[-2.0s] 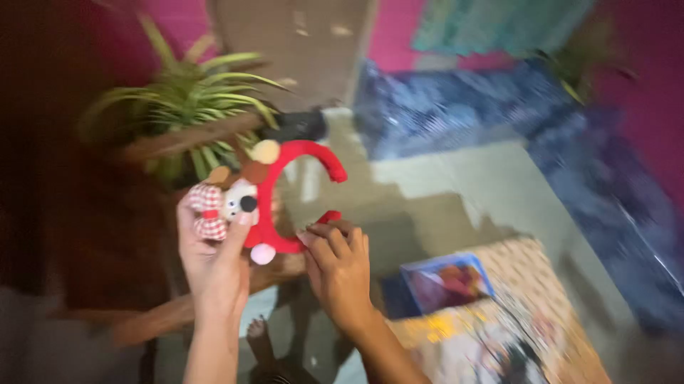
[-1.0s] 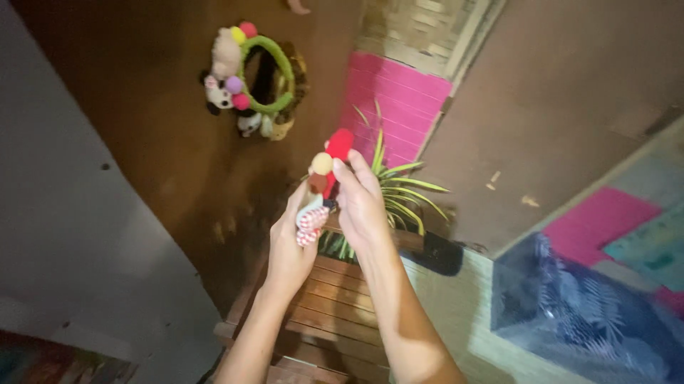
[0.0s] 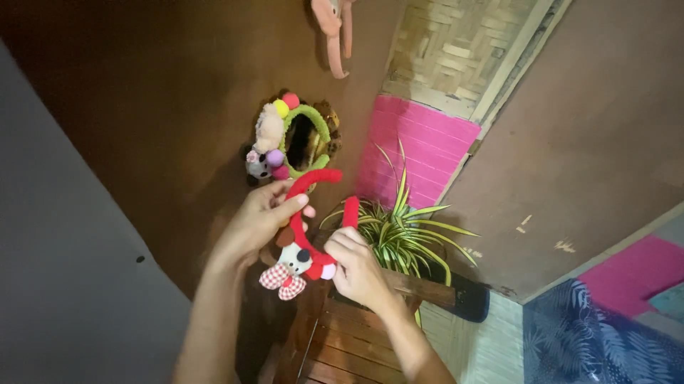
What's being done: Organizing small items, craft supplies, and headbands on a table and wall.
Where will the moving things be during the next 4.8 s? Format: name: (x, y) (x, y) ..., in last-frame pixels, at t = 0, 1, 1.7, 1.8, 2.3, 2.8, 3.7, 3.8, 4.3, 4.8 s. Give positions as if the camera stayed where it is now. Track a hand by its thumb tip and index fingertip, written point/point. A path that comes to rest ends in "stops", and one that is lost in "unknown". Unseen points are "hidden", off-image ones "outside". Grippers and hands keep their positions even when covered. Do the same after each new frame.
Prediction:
red reindeer headband with checked bow: (305, 235) (381, 129) (309, 104) (309, 107) (305, 117) (300, 110) hidden hidden hidden hidden
left hand: (303, 200)/(308, 189) (281, 177)/(267, 161) (291, 163)/(281, 135) (297, 171)/(279, 136) (293, 165)/(273, 137) (310, 189)/(302, 152) outside outside outside outside
right hand: (337, 263)/(331, 254) (387, 153)/(372, 156) (343, 120)/(354, 95) (344, 130)/(337, 100) (339, 142)/(336, 108) (338, 164)/(330, 116) outside outside outside outside

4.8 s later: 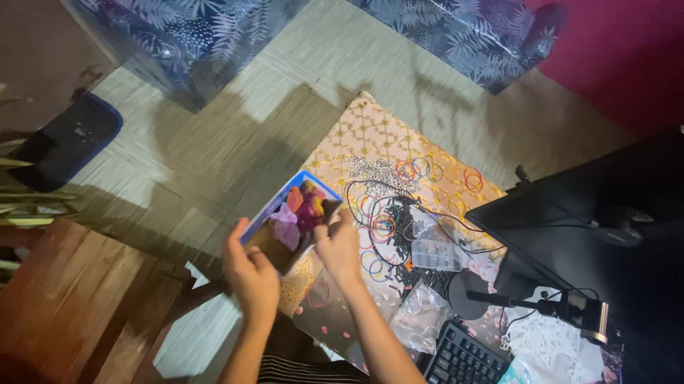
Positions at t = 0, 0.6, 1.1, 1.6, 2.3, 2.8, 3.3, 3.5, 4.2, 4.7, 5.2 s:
blue cardboard shoebox: (291, 222) (330, 215) (377, 239) stops
clear plastic compartment case: (436, 245) (436, 245) (436, 245) (506, 282) (459, 274) (431, 266) (425, 264) (417, 264) (387, 279) (394, 270) (394, 270)
burger-shaped fan with orange handle: hidden hidden hidden hidden hidden hidden hidden hidden (452, 289) (505, 311) (508, 337)
clear plastic bag: (419, 318) (419, 318) (419, 318) (419, 318) (419, 318) (419, 318) (419, 318) (419, 318) (419, 318) (419, 318) (473, 348)
left hand: (255, 250)/(243, 221) (303, 249)/(286, 213) (417, 305)/(436, 281) (434, 293)/(440, 276) (410, 270)/(401, 248) (393, 257)/(392, 240) (389, 258)/(389, 240) (383, 258)/(381, 243) (365, 267)/(365, 252) (408, 301)/(401, 277) (421, 365)/(427, 357)
right hand: (323, 225)/(337, 214) (351, 212)/(361, 198) (478, 309)/(472, 308) (467, 305)/(471, 314) (449, 306)/(442, 314) (469, 282)/(474, 279) (456, 272)/(473, 273) (451, 270)/(475, 271) (473, 274)/(485, 283) (523, 331)/(527, 326) (526, 356)/(532, 356)

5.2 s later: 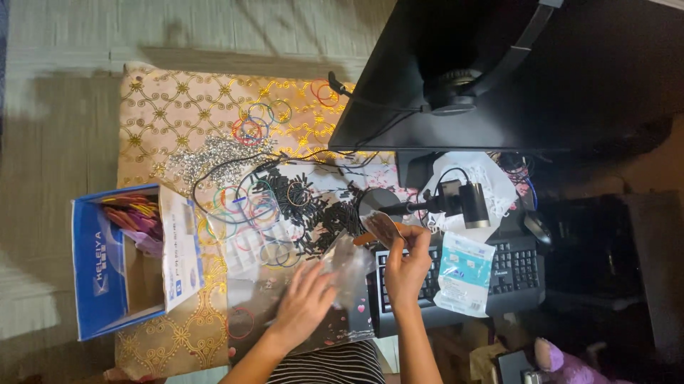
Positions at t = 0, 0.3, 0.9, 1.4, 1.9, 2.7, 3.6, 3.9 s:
burger-shaped fan with orange handle: (379, 229) (363, 236) (184, 262) (96, 265) hidden hidden hidden hidden
clear plastic bag: (344, 269) (314, 283) (234, 340) stops
left hand: (327, 299)/(329, 289) (292, 323)/(300, 290) (178, 279)/(182, 258) (51, 339)/(7, 320) (80, 323)/(76, 287) (123, 253)/(117, 230) (144, 227)/(130, 220) (148, 230)/(135, 219)
right hand: (399, 236)/(403, 233) (383, 227)/(384, 222) (255, 252)/(249, 241) (175, 222)/(192, 231) (131, 262)/(153, 255) (128, 245)/(121, 219) (127, 237)/(129, 219) (130, 238)/(134, 224)

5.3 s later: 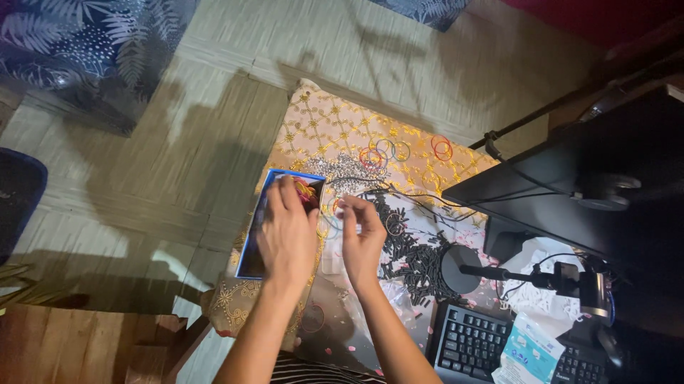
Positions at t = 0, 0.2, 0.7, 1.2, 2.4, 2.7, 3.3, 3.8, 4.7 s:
clear plastic compartment case: (336, 243) (336, 243) (350, 237) (405, 232) (455, 238) stops
red rubber band: (441, 148) (441, 148) (441, 148) (441, 148) (441, 148) (441, 148) (436, 156) (402, 166) (380, 247)
left hand: (316, 214)/(283, 181) (347, 231)/(338, 208) (330, 259)/(315, 234) (359, 238)/(358, 220) (405, 197)/(401, 181) (382, 177)/(377, 162) (376, 181)/(372, 172) (373, 189)/(372, 181) (361, 254)/(362, 261)
right hand: (347, 209)/(344, 201) (372, 229)/(374, 222) (373, 241)/(375, 245) (415, 258)/(416, 257) (407, 209)/(416, 198) (405, 183)/(422, 174) (429, 176)/(434, 178) (406, 187)/(409, 189) (391, 265)/(391, 259)

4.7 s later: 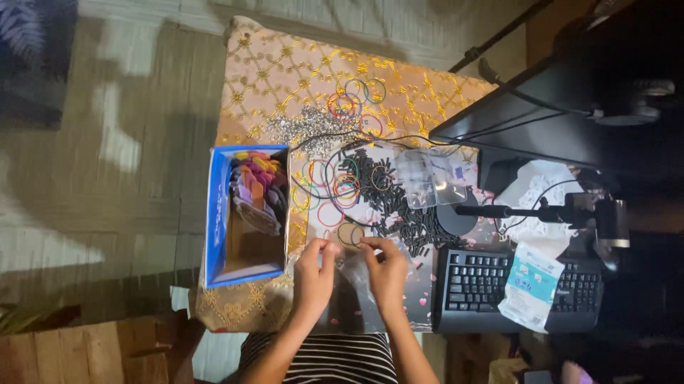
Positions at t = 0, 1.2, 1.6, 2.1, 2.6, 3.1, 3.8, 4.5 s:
red rubber band: (347, 245) (354, 315) (333, 297) (337, 315) (337, 293) (348, 318) (346, 327) (359, 321)
green rubber band: (351, 233) (351, 233) (351, 233) (351, 233) (351, 233) hidden hidden (360, 248)
left hand: (332, 244)/(334, 249) (339, 281)/(350, 278) (334, 269)/(336, 267) (336, 280)/(326, 279) (339, 270)/(320, 255) (354, 280)/(346, 262) (331, 270)/(338, 252) (355, 281)/(357, 261)
right hand: (365, 246)/(365, 240) (355, 277)/(357, 277) (357, 259)/(357, 261) (358, 263)/(360, 263) (386, 275)/(385, 277) (383, 265)/(373, 261) (344, 274)/(347, 268) (383, 280)/(378, 282)

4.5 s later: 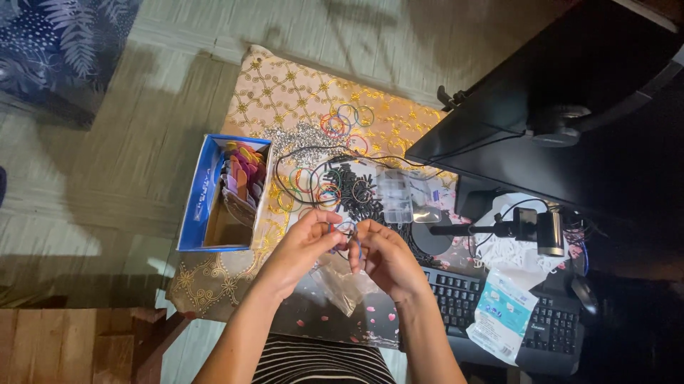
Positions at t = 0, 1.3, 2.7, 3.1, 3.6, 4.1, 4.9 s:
red rubber band: (333, 228) (319, 233) (318, 253) (294, 242) (293, 249) (326, 256) (291, 261)
orange-red rubber band: (313, 214) (313, 214) (313, 214) (308, 217) (318, 234) (330, 256) hidden
left hand: (338, 236)/(341, 222) (317, 235)/(315, 226) (323, 254)/(319, 243) (306, 246)/(291, 233) (301, 251)/(286, 232) (318, 237)/(329, 239) (292, 266)/(289, 254)
right hand: (362, 234)/(358, 237) (340, 248)/(338, 248) (333, 241)/(331, 241) (314, 239)/(313, 226) (331, 241)/(334, 232) (348, 247)/(342, 248) (282, 223)/(280, 219)

